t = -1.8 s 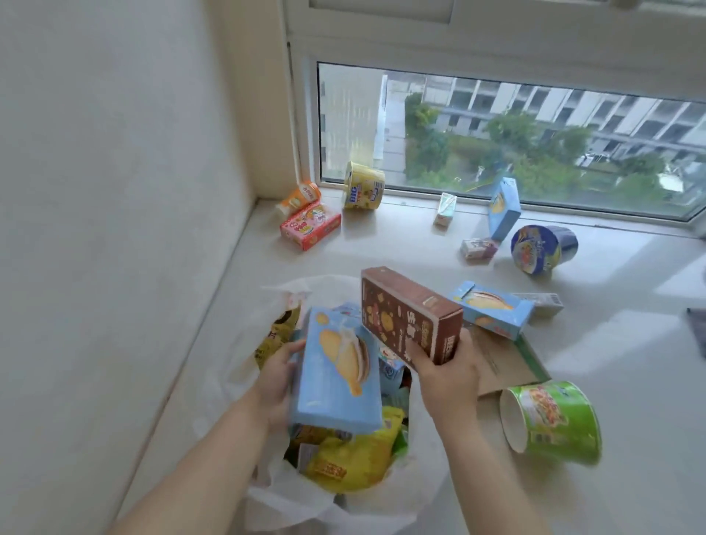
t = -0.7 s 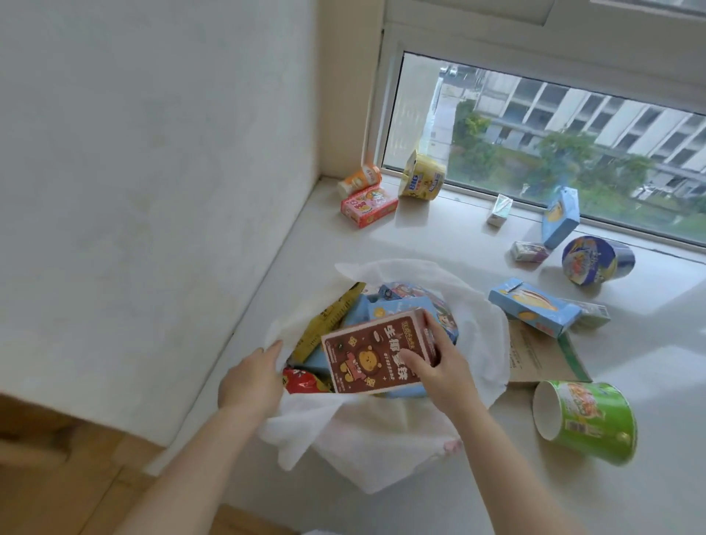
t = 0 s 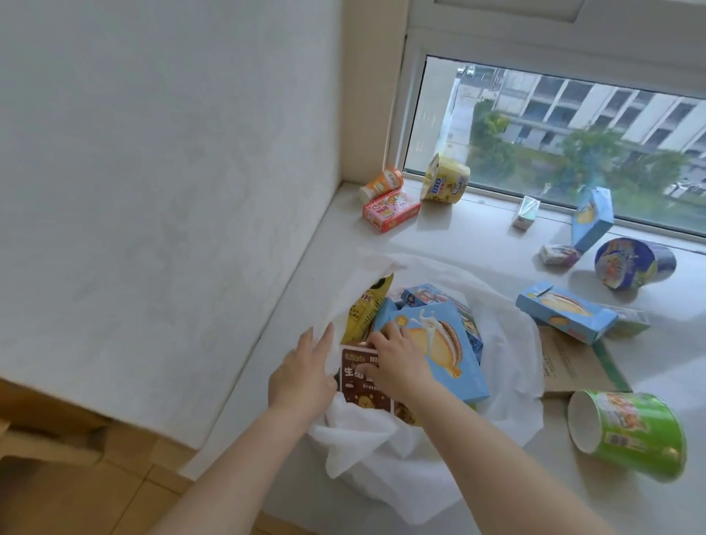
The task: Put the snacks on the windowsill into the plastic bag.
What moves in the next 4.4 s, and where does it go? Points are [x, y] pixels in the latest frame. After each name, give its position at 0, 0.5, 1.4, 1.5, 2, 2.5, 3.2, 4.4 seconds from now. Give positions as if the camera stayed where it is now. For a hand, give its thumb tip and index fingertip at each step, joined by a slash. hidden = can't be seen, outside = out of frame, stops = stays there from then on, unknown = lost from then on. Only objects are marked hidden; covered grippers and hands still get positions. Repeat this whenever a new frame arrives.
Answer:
brown snack box: [365, 378] [305, 372] stops
light blue biscuit box: [566, 312] [566, 312] [565, 311] [573, 302] [484, 262] [486, 265] [458, 253] [388, 355]
green and white milk carton: [629, 321] [629, 321] [599, 311] [588, 303] [546, 270] [551, 281] [584, 301] [453, 345]
white plastic bag: [425, 392] [418, 335] stops
left hand: [335, 366]/[329, 318] [488, 294]/[499, 272] [568, 335]/[570, 311] [574, 316]/[571, 301] [488, 251]/[468, 259] [487, 257]/[473, 258] [467, 254]/[430, 230] [426, 349]/[413, 323]
right hand: [358, 353]/[369, 338] [536, 309]/[517, 304] [610, 322]/[601, 298] [609, 317]/[603, 305] [555, 278]/[547, 262] [544, 282]/[543, 270] [574, 284]/[566, 285] [441, 331]/[457, 324]

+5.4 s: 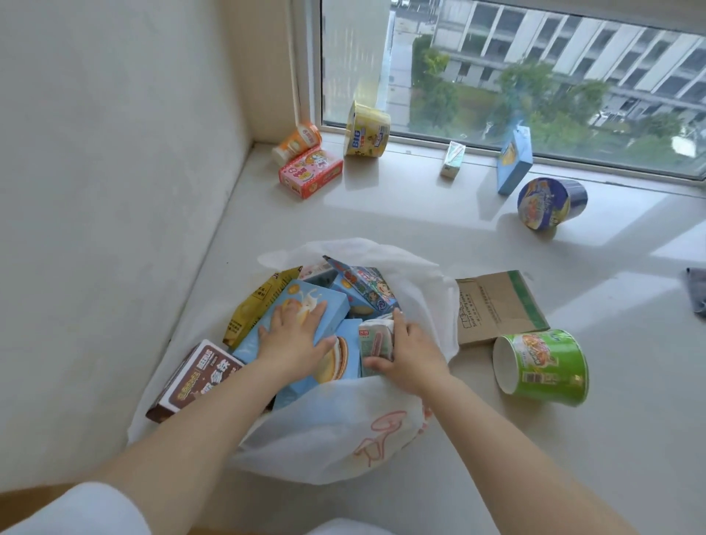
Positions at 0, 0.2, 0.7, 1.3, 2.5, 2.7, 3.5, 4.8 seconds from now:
pink snack box: [311, 172] [311, 172] [311, 172] [311, 172] [383, 181] [400, 173] [378, 196] [384, 355]
green and white milk carton: [452, 160] [452, 160] [452, 160] [452, 160] [453, 161] [455, 160] [439, 227] [409, 301]
white plastic bag: [320, 381] [322, 376] [341, 374] [349, 378] stops
left hand: [332, 332]/[320, 299] [368, 325]/[365, 292] [397, 326]/[410, 321] [331, 192]/[328, 187] [389, 194]/[386, 167] [408, 186]/[405, 161] [388, 207]/[370, 173] [385, 375]/[388, 334]
right hand: [365, 350]/[398, 307] [419, 331]/[455, 317] [458, 328]/[461, 326] [397, 206]/[399, 208] [431, 183]/[438, 171] [443, 165]/[460, 159] [435, 217]/[435, 219] [400, 317]/[416, 307]

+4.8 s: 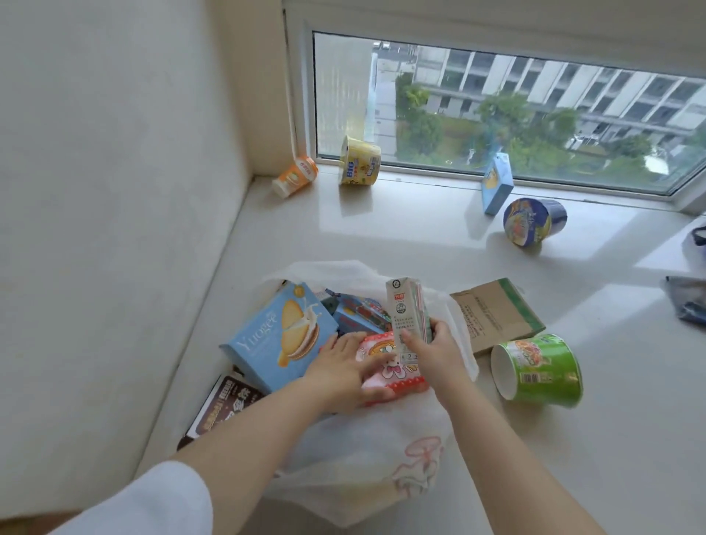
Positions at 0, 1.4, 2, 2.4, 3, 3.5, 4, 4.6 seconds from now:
green and white milk carton: [408, 317] [393, 432] stops
brown cardboard box with green stripe: [496, 314] [496, 314] [496, 314] [491, 314] [510, 303] [498, 288] [475, 289] [455, 226]
green instant noodle cup: [537, 371] [537, 371] [547, 369] [560, 348] [545, 352] [524, 342] [536, 341] [526, 298]
white plastic bag: [342, 403] [341, 375] [298, 366] stops
left hand: [391, 385]/[391, 346] [365, 488]/[365, 485] [487, 331]/[486, 317] [475, 332]/[452, 314] [473, 311]/[439, 292] [477, 310]/[447, 272] [469, 290]/[429, 297] [450, 267]/[412, 262]
right hand: [402, 329]/[416, 319] [363, 428]/[341, 425] [511, 362]/[532, 346] [532, 332]/[553, 305] [562, 329]/[566, 316] [538, 315]/[536, 330] [559, 325]/[557, 338] [567, 305]/[523, 312]

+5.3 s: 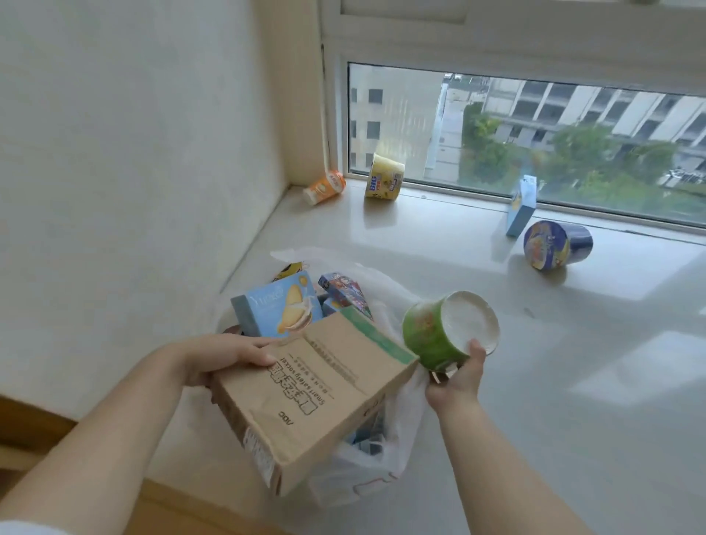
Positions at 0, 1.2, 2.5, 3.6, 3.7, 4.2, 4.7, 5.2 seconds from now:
brown cardboard box with green stripe: [314, 392] [376, 418] [414, 387] stops
green instant noodle cup: [450, 331] [427, 310] [297, 329] [314, 321] stops
orange milk tea cup: [324, 188] [324, 188] [324, 188] [324, 188] [324, 188] [330, 182] [336, 195] [302, 206]
yellow instant noodle cup: [385, 178] [385, 178] [385, 178] [385, 178] [385, 178] [381, 176] [380, 195] [402, 211]
white plastic bag: [325, 381] [325, 381] [324, 379] [345, 371] stops
left hand: [275, 369]/[291, 353] [379, 347]/[376, 349] [200, 277]/[201, 302] [316, 196]/[313, 179] [317, 192]/[315, 182] [334, 195]/[322, 177] [332, 205]/[323, 189] [307, 220]/[283, 204]
right hand: [467, 334]/[448, 339] [451, 324]/[418, 322] [273, 352]/[285, 294] [362, 209]/[369, 206] [362, 203]/[369, 197] [362, 174]/[389, 160] [370, 196]/[390, 174] [396, 203]/[399, 214]

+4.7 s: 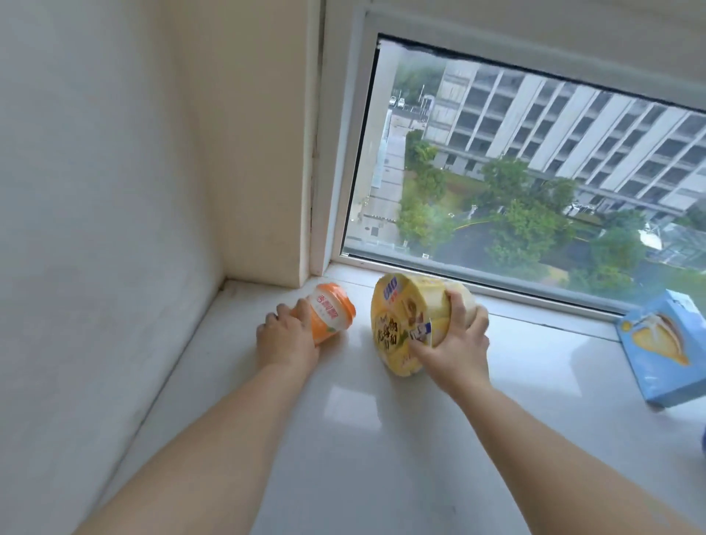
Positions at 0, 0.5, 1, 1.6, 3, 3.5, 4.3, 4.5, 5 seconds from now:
orange milk tea cup: [324, 313] [254, 464] hidden hidden hidden hidden outside stops
yellow instant noodle cup: [419, 320] outside hidden hidden hidden hidden hidden hidden hidden
left hand: [316, 337]/[297, 299] outside/[187, 463] unknown
right hand: [409, 337]/[448, 287] outside unknown

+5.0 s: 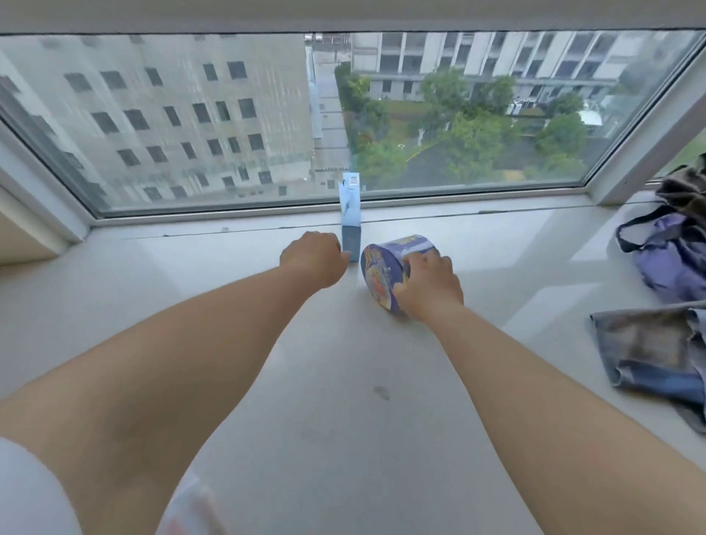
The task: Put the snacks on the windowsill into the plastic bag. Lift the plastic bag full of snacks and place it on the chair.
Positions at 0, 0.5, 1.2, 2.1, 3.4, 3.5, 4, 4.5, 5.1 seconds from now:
light blue biscuit box: [351, 216] [349, 216] [351, 249] hidden hidden hidden hidden hidden hidden
dark blue instant noodle cup: [397, 272] [389, 268] [398, 296] outside outside outside hidden hidden outside
left hand: [343, 245]/[331, 249] [356, 202]/[337, 194] [350, 243]/[347, 219] outside outside outside unknown
right hand: [396, 273]/[410, 258] [373, 241]/[387, 229] [386, 293]/[398, 262] outside unknown

